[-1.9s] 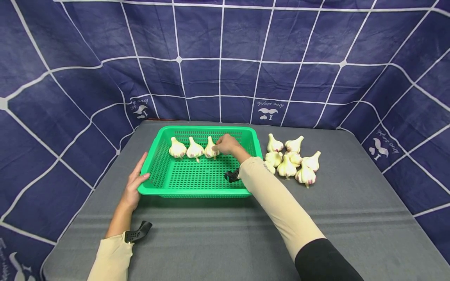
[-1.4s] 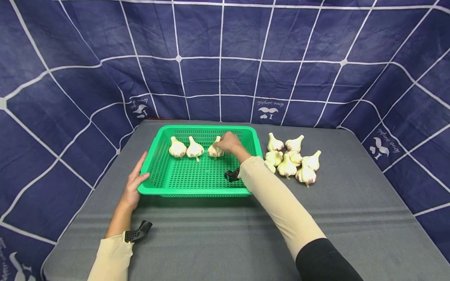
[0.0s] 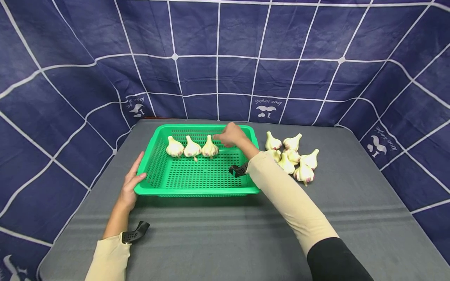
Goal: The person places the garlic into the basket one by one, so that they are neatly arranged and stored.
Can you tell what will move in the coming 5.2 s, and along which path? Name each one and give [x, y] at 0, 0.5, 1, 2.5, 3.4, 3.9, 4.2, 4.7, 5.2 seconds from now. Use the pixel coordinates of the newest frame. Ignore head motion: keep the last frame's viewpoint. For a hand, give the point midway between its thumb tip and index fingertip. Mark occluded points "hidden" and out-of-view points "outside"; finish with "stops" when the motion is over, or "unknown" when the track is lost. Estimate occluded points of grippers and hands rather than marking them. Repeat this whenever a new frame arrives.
right hand: [214, 141] [218, 137] [236, 141] [272, 159] [268, 167] [265, 169] stops

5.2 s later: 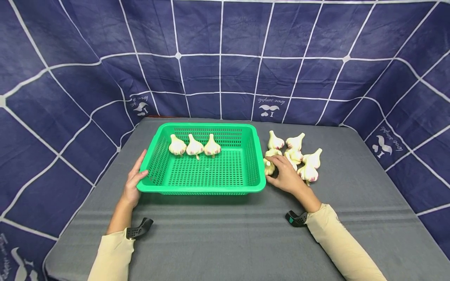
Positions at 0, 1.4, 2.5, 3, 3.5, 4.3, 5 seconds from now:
white garlic bulb: [269, 166] [276, 156] [281, 144] [278, 141] [271, 139] [257, 135] [244, 133]
right hand: [264, 168] [278, 157] [284, 146] [281, 142] [272, 140] [252, 132] [244, 135]

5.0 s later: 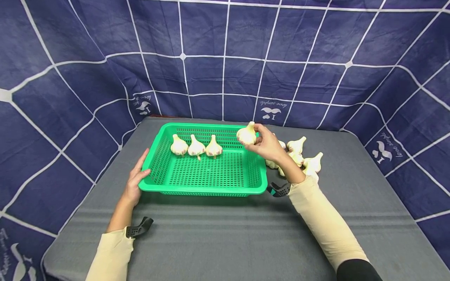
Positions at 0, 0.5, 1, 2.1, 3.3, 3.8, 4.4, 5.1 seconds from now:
white garlic bulb: [247, 135] [243, 136] [242, 128] [225, 131] [230, 147] stops
right hand: [246, 137] [243, 138] [241, 131] [222, 132] [228, 151] stops

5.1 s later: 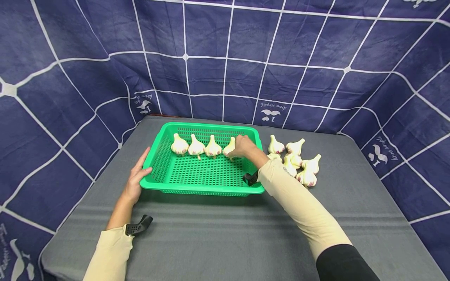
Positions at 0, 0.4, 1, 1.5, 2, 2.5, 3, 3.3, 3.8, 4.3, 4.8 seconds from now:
right hand: [228, 153] [229, 153] [232, 151] [234, 147] [253, 147] [268, 148] [287, 151] [296, 153] [313, 152] [308, 172] [311, 177]

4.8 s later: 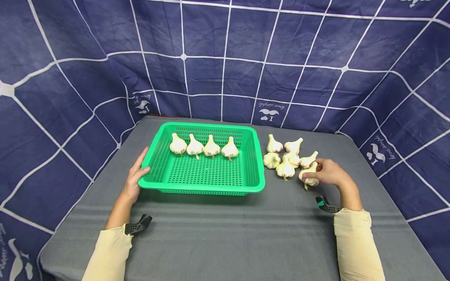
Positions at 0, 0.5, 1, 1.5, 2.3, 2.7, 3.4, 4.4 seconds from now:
white garlic bulb with purple streaks: [309, 176] [308, 171] [303, 163] [300, 157] [286, 147] [277, 144] [267, 134] [241, 126]
right hand: [309, 176] [306, 171] [301, 161] [297, 154] [283, 143] [278, 145] [267, 134] [240, 129]

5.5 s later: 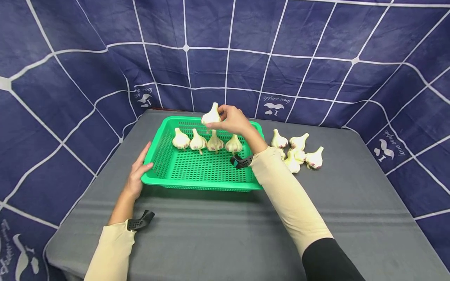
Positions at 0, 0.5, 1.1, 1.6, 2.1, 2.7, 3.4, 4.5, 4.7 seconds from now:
white garlic bulb with purple streaks: [211, 117] [187, 120] [179, 141] [177, 148] [177, 154] stops
right hand: [208, 119] [183, 121] [177, 141] [174, 148] [177, 154] [177, 157] [179, 157] [197, 150] [202, 149]

